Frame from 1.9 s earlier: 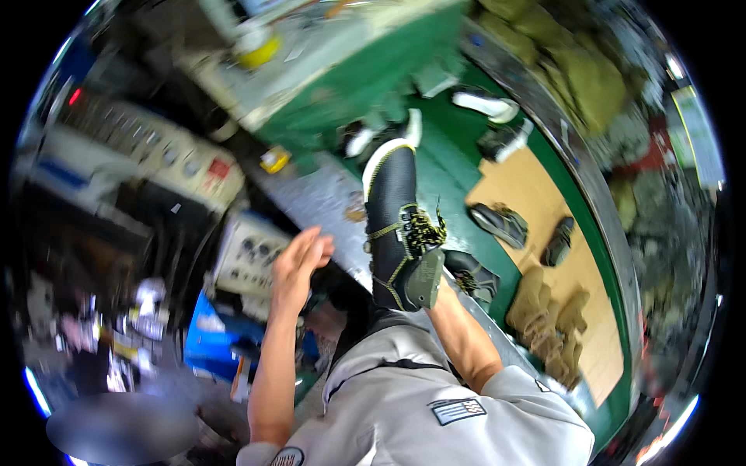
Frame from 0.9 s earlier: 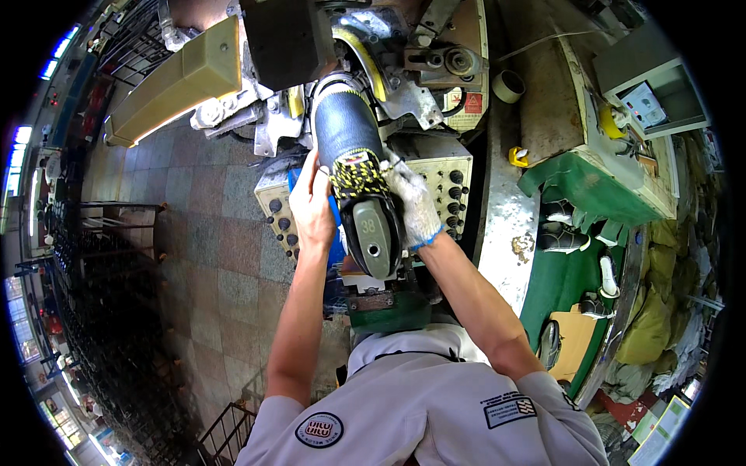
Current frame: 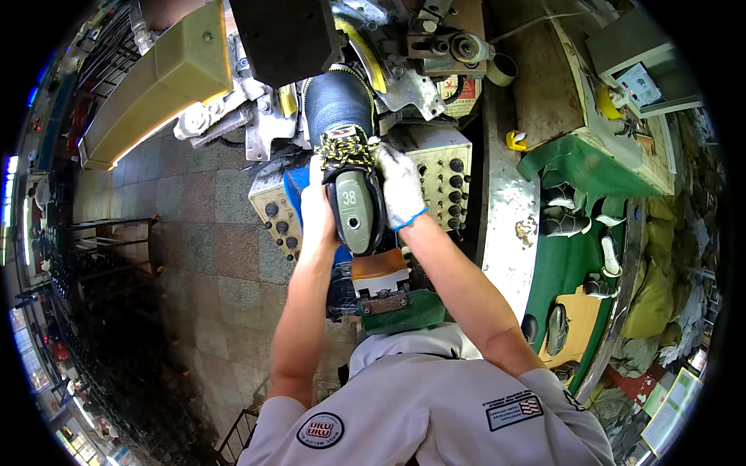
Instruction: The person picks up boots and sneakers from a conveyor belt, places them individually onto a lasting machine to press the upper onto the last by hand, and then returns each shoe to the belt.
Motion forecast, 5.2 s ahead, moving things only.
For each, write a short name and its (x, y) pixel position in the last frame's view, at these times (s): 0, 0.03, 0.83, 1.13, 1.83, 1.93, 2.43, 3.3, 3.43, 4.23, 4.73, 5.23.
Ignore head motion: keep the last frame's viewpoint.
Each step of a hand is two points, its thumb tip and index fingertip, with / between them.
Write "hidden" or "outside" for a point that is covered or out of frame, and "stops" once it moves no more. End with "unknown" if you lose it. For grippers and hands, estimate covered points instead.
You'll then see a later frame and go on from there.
black shoe with yellow laces: (346, 161) (347, 160) (348, 160) (350, 182) (350, 182) (350, 182) (350, 182) (350, 182) (350, 182) (350, 182) (350, 182) hidden
black shoe with yellow laces: hidden hidden hidden hidden (343, 250) (328, 262) (447, 269) (550, 312) stops
black shoe with yellow laces: (564, 223) (564, 223) (564, 223) (564, 223) (564, 223) (564, 223) (564, 223) (564, 223) (560, 235) (497, 233) (376, 198) (345, 164)
left hand: (312, 164)/(349, 166) (310, 163)/(347, 165) (320, 163)/(353, 158) (339, 225)/(325, 220) (359, 275)/(334, 266) (345, 294)/(314, 280) (424, 287)/(413, 259) (482, 273)/(474, 265) (472, 283)/(465, 276) (424, 180)/(418, 175) (331, 175)/(319, 161) (314, 169)/(342, 165)
right hand: (372, 143)/(360, 144) (372, 144)/(358, 145) (380, 146)/(363, 159) (450, 190)/(438, 179) (489, 226)/(478, 210) (474, 242)/(464, 218) (503, 254)/(472, 217) (553, 251)/(554, 264) (546, 229)/(548, 242) (510, 230)/(484, 217) (406, 179)/(389, 164) (373, 147)/(367, 138)

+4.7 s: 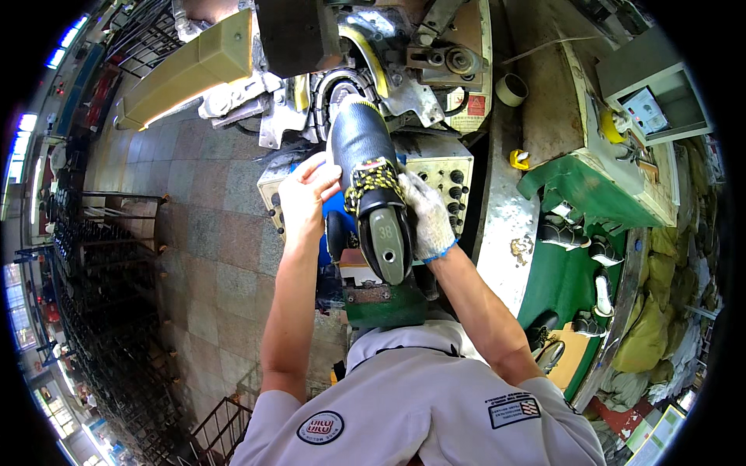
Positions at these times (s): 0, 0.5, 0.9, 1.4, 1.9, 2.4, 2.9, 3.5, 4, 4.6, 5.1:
black shoe with yellow laces: (336, 235) hidden hidden hidden (343, 237) (335, 247) (417, 268) (519, 307) (533, 326) stops
black shoe with yellow laces: (371, 189) (348, 157) (347, 153) (349, 156) (351, 177) stops
black shoe with yellow laces: (563, 234) (563, 234) (563, 234) (563, 234) (563, 234) (563, 234) (563, 234) (563, 234) (558, 253) (511, 250) (372, 189)
left hand: (335, 167)/(327, 155) (321, 161)/(347, 161) (320, 154)/(348, 159) (326, 162)/(347, 162) (351, 267)/(328, 258) (343, 270)/(326, 262) (375, 302)/(362, 263) (535, 290)/(527, 277) (460, 294)/(455, 286) (478, 207)/(469, 193) (324, 162)/(318, 150)
right hand: (401, 177)/(389, 164) (376, 147)/(372, 139) (379, 145)/(371, 140) (379, 152)/(366, 156) (466, 237)/(465, 227) (461, 238)/(461, 221) (453, 274)/(425, 235) (560, 297)/(545, 290) (549, 242)/(548, 248) (518, 260)/(494, 244) (400, 179)/(388, 166)

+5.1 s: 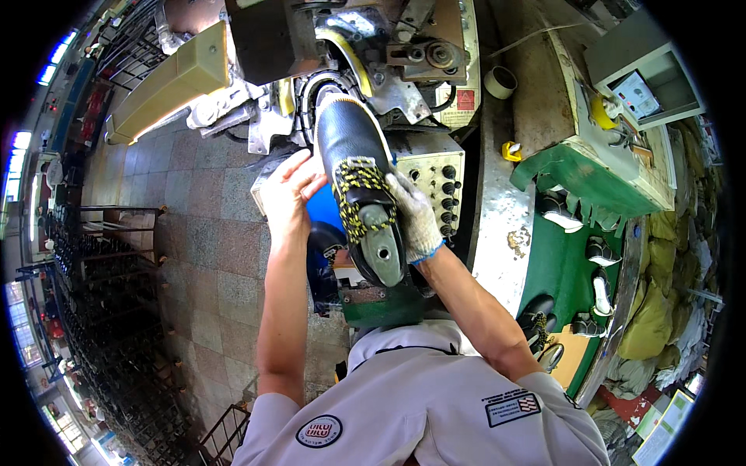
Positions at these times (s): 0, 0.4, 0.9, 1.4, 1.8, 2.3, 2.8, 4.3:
black shoe with yellow laces: (328, 242) (328, 242) (328, 242) (328, 242) (336, 246) (300, 282) (442, 289) (540, 304)
black shoe with yellow laces: (360, 189) (335, 159) (336, 157) (335, 165) (335, 165) (335, 165) (335, 165) hidden
left hand: (313, 164)/(307, 153) (310, 159)/(321, 154) (321, 168)/(338, 164) (321, 234)/(323, 231) (360, 257)/(336, 258) (304, 313)/(302, 291) (409, 272)/(410, 244) (488, 282)/(485, 276)
right hand: (389, 178)/(378, 165) (360, 153)/(356, 148) (367, 148)/(356, 149) (438, 192)/(425, 181) (470, 230)/(466, 224) (450, 248)/(437, 224) (478, 256)/(447, 238) (578, 337)/(575, 325)

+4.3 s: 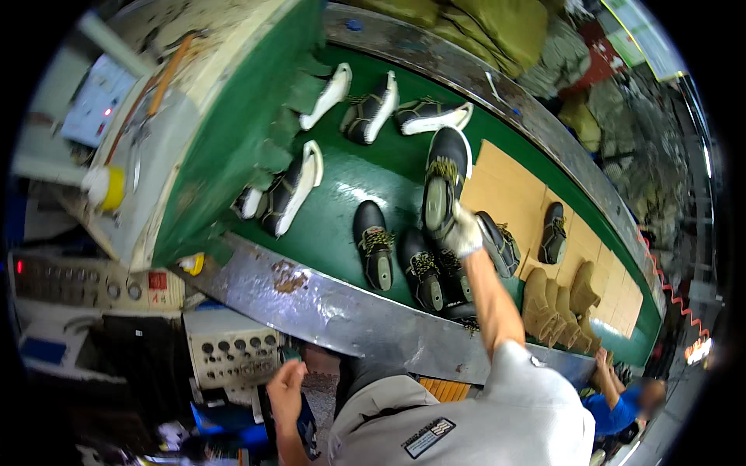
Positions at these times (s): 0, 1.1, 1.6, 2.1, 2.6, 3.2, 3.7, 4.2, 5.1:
black shoe with yellow laces: hidden hidden hidden hidden (278, 395) (274, 430) (253, 433) (335, 342) (401, 247)
black shoe with yellow laces: (444, 181) outside (189, 457) (190, 453) (201, 458) stops
black shoe with yellow laces: (289, 189) (289, 189) (289, 189) (289, 189) (289, 189) (289, 189) (289, 189) (289, 189) (290, 236)
left hand: (299, 371)/(297, 363) outside/(194, 458) (201, 457)/(199, 441) (201, 456)/(200, 442) (286, 410)/(282, 417) (284, 451)/(281, 456) outside (283, 377)/(284, 361) (276, 412)/(272, 403)
right hand: (456, 203)/(439, 193) (189, 452)/(190, 444) (185, 437)/(186, 433) (188, 431)/(193, 424) (247, 387)/(244, 378) (227, 448)/(221, 426) outside/(213, 451) (304, 360)/(300, 333) (297, 251)/(294, 239)

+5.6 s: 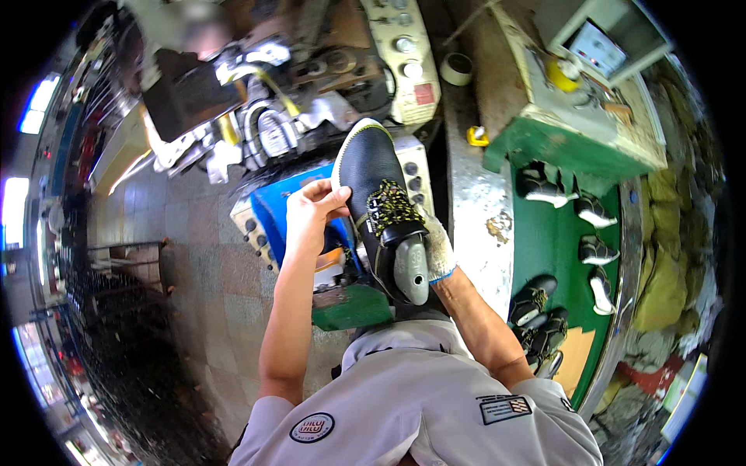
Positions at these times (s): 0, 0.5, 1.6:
black shoe with yellow laces: (382, 210) (293, 179) (310, 171)
left hand: (348, 189)/(346, 181) (261, 185)/(249, 171) (292, 219)/(293, 214)
right hand: (417, 207)/(391, 201) (311, 164)/(307, 155) (372, 186)/(351, 182)

